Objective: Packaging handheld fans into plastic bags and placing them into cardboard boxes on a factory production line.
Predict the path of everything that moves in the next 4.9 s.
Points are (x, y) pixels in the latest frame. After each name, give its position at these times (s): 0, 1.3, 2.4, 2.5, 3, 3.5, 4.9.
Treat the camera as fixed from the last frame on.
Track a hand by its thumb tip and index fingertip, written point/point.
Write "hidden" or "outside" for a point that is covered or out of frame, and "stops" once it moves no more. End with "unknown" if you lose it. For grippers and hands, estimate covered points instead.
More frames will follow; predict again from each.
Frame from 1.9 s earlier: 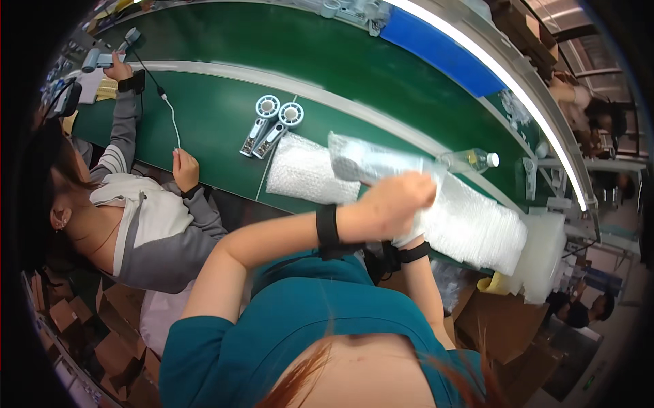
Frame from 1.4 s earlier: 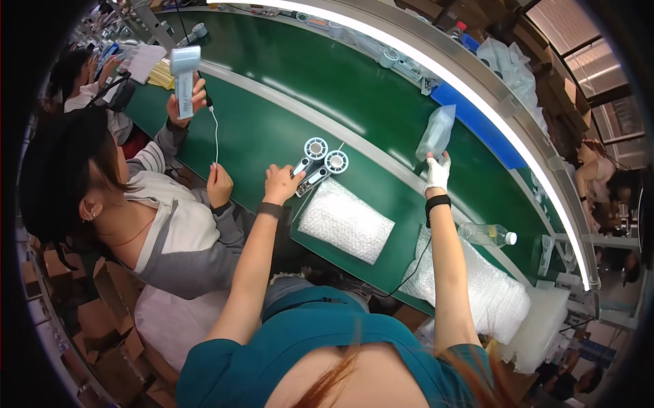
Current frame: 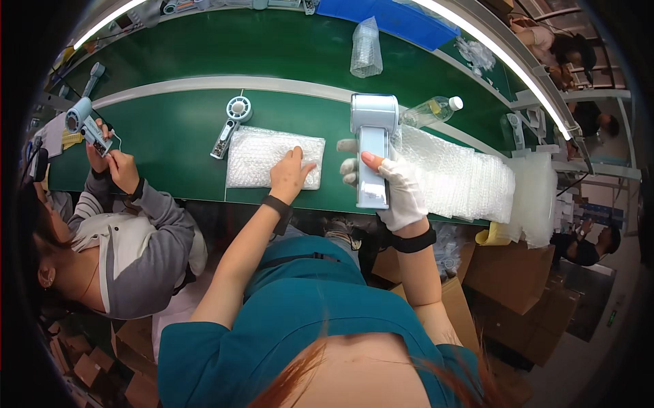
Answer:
light blue handheld fan: (374, 146) (341, 117) (437, 51) stops
light blue handheld fan: (232, 124) (232, 124) (295, 136) (318, 115) (364, 120) (312, 166) (302, 39)
light blue handheld fan: (88, 124) (88, 124) (88, 124) (88, 124) (88, 124) (88, 124) (210, 123)
bubble wrap bag: (274, 158) (335, 114) (437, 51) stops
bubble wrap bag: hidden hidden (267, 156) (267, 156) (267, 156) (275, 153) (303, 37)
left hand: (312, 162)/(301, 158) (379, 105)/(375, 101) (306, 144)/(294, 127) (314, 137)/(303, 118) (314, 165)/(295, 153) (282, 149)/(280, 151) (211, 133)/(198, 128)
right hand: (370, 148)/(355, 139) (385, 138)/(340, 154) (282, 112)/(277, 85) (310, 77)/(328, 81) (366, 103)/(350, 110) (316, 178)/(320, 162) (289, 58)/(306, 45)

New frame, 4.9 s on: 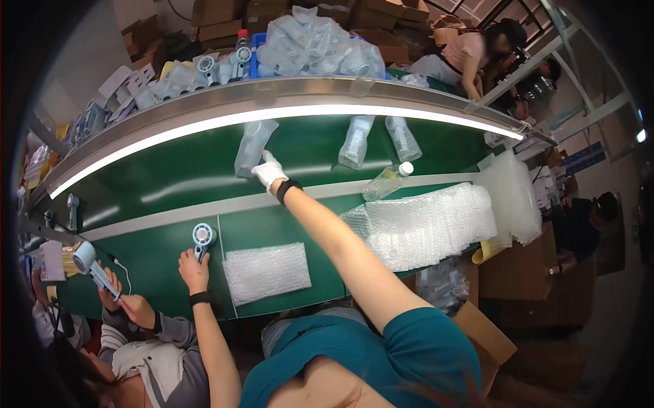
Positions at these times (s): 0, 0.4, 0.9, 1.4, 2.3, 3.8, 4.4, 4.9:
light blue handheld fan: (201, 245) (257, 233) (309, 213) (330, 241) (287, 263) (237, 159) stops
light blue handheld fan: (94, 268) (94, 268) (94, 268) (94, 268) (94, 268) (222, 301) (288, 285) (294, 290)
bubble wrap bag: (268, 272) (268, 272) (268, 272) (265, 270) (252, 234) (237, 159) stops
bubble wrap bag: hidden hidden hidden hidden (251, 276) (251, 276) (251, 276) (261, 266)
left hand: (205, 256)/(193, 253) (268, 237)/(253, 226) (303, 239)/(283, 220) (292, 267)/(282, 269) (289, 267)/(287, 266) (263, 271)/(249, 258) (313, 289)/(295, 262) (286, 259)/(280, 262)
right hand: (250, 171)/(261, 151) (249, 212)/(237, 176) (300, 204)/(311, 176) (322, 236)/(313, 237) (297, 272)/(300, 269) (243, 236)/(222, 205) (309, 225)/(305, 222) (315, 262)/(317, 252)

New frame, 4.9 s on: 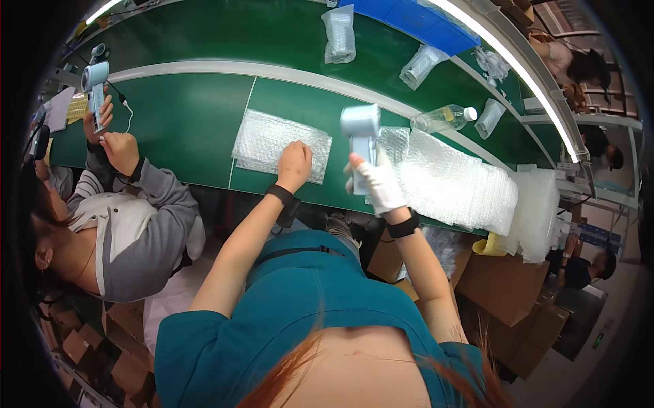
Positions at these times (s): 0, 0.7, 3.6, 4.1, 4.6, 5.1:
light blue handheld fan: (361, 143) (339, 141) (386, 45) stops
light blue handheld fan: (96, 90) (96, 90) (256, 111) (374, 176) (355, 175) (314, 167)
bubble wrap bag: (282, 146) (306, 94) (386, 45) stops
bubble wrap bag: hidden (276, 157) (276, 157) (276, 157) (281, 138) (268, 141)
left hand: (311, 149)/(303, 150) (324, 146)/(320, 145) (254, 113)/(269, 110) (296, 135)/(314, 140) (310, 151)/(302, 151) (293, 151)/(292, 152)
right hand: (352, 155)/(356, 148) (337, 138)/(332, 147) (502, 327)/(551, 290) (378, 183)/(339, 146) (342, 198)/(337, 173) (322, 185)/(328, 164)

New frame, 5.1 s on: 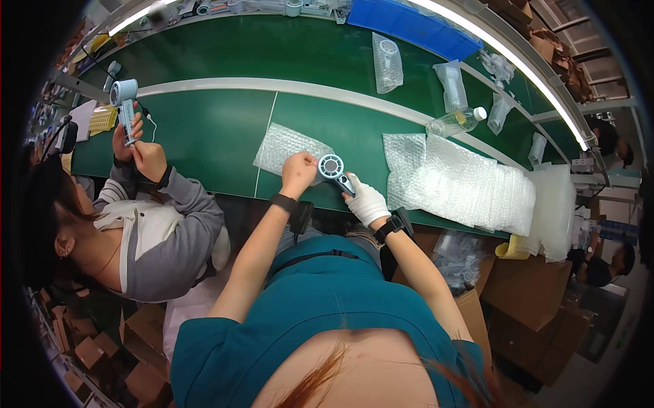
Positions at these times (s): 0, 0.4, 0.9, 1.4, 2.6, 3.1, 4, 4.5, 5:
light blue handheld fan: (337, 175) (346, 139) (296, 111) (319, 46) stops
light blue handheld fan: (126, 107) (126, 107) (126, 107) (126, 107) (126, 107) (314, 133) (377, 210) (387, 213) (357, 215)
bubble wrap bag: (292, 152) (328, 111) (308, 125) (319, 46) stops
bubble wrap bag: (403, 168) (403, 168) (403, 168) (403, 168) (403, 168) (403, 168) (403, 168) (403, 168) (315, 136)
left hand: (316, 162)/(315, 163) (322, 167)/(322, 164) (336, 184)/(336, 182) (299, 195)/(297, 193) (308, 154)/(304, 133) (306, 147)/(317, 144) (346, 199)/(366, 176) (342, 192)/(337, 165) (330, 171)/(326, 169)
right hand: (345, 195)/(350, 174) (347, 161)/(341, 166) (338, 177)/(333, 148) (271, 83)/(274, 72) (358, 223)/(356, 217) (352, 210)/(346, 200) (424, 138)/(440, 111) (403, 169)/(375, 155) (359, 200)/(361, 197)

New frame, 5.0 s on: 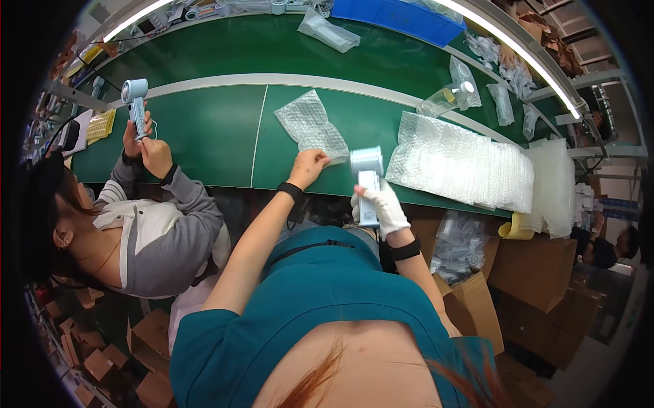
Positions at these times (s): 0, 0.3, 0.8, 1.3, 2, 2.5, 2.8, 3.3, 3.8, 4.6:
light blue handheld fan: (368, 182) (344, 179) (334, 144) (343, 130) (296, 117) (297, 29) stops
light blue handheld fan: (136, 104) (136, 104) (136, 104) (136, 104) (136, 104) (136, 104) (136, 104) (305, 93) (504, 87) (348, 189)
bubble wrap bag: (312, 126) (310, 134) (309, 111) (328, 106) (292, 112) (297, 29) stops
bubble wrap bag: hidden hidden hidden hidden hidden (409, 149) (409, 149) (409, 149) (409, 149) (306, 153)
left hand: (328, 161)/(324, 159) (326, 162)/(327, 163) (333, 157)/(332, 157) (339, 149)/(337, 150) (321, 167)/(318, 158) (307, 166)/(305, 160) (273, 129)/(261, 114) (298, 120)/(307, 130) (392, 181)/(403, 160) (335, 171)/(331, 166)
right hand: (361, 183)/(362, 181) (339, 194)/(346, 178) (335, 170)/(339, 166) (362, 143)/(353, 134) (313, 151)/(316, 131) (326, 117)/(319, 113) (365, 192)/(358, 186) (344, 170)/(338, 165) (418, 171)/(425, 158) (358, 203)/(365, 184)

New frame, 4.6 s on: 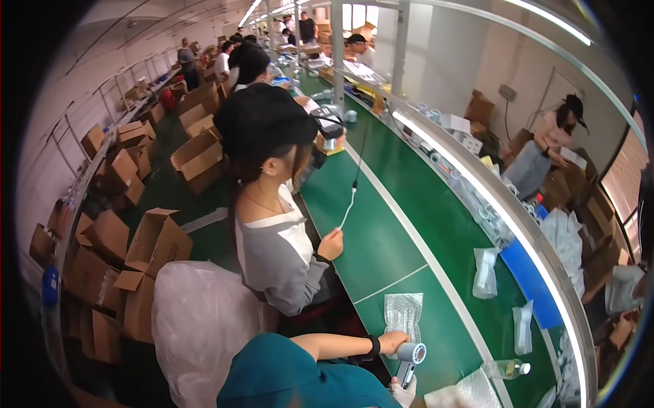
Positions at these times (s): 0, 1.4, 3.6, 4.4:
light blue handheld fan: (409, 362) (429, 329) (452, 217) (452, 217)
bubble wrap bag: (403, 320) (427, 323) (452, 217) (452, 217)
left hand: (403, 348)/(405, 343) (424, 340)/(423, 337) (380, 348)/(381, 344) (377, 353)/(378, 348)
right hand: (393, 378)/(409, 373) (440, 338)/(430, 332) unknown

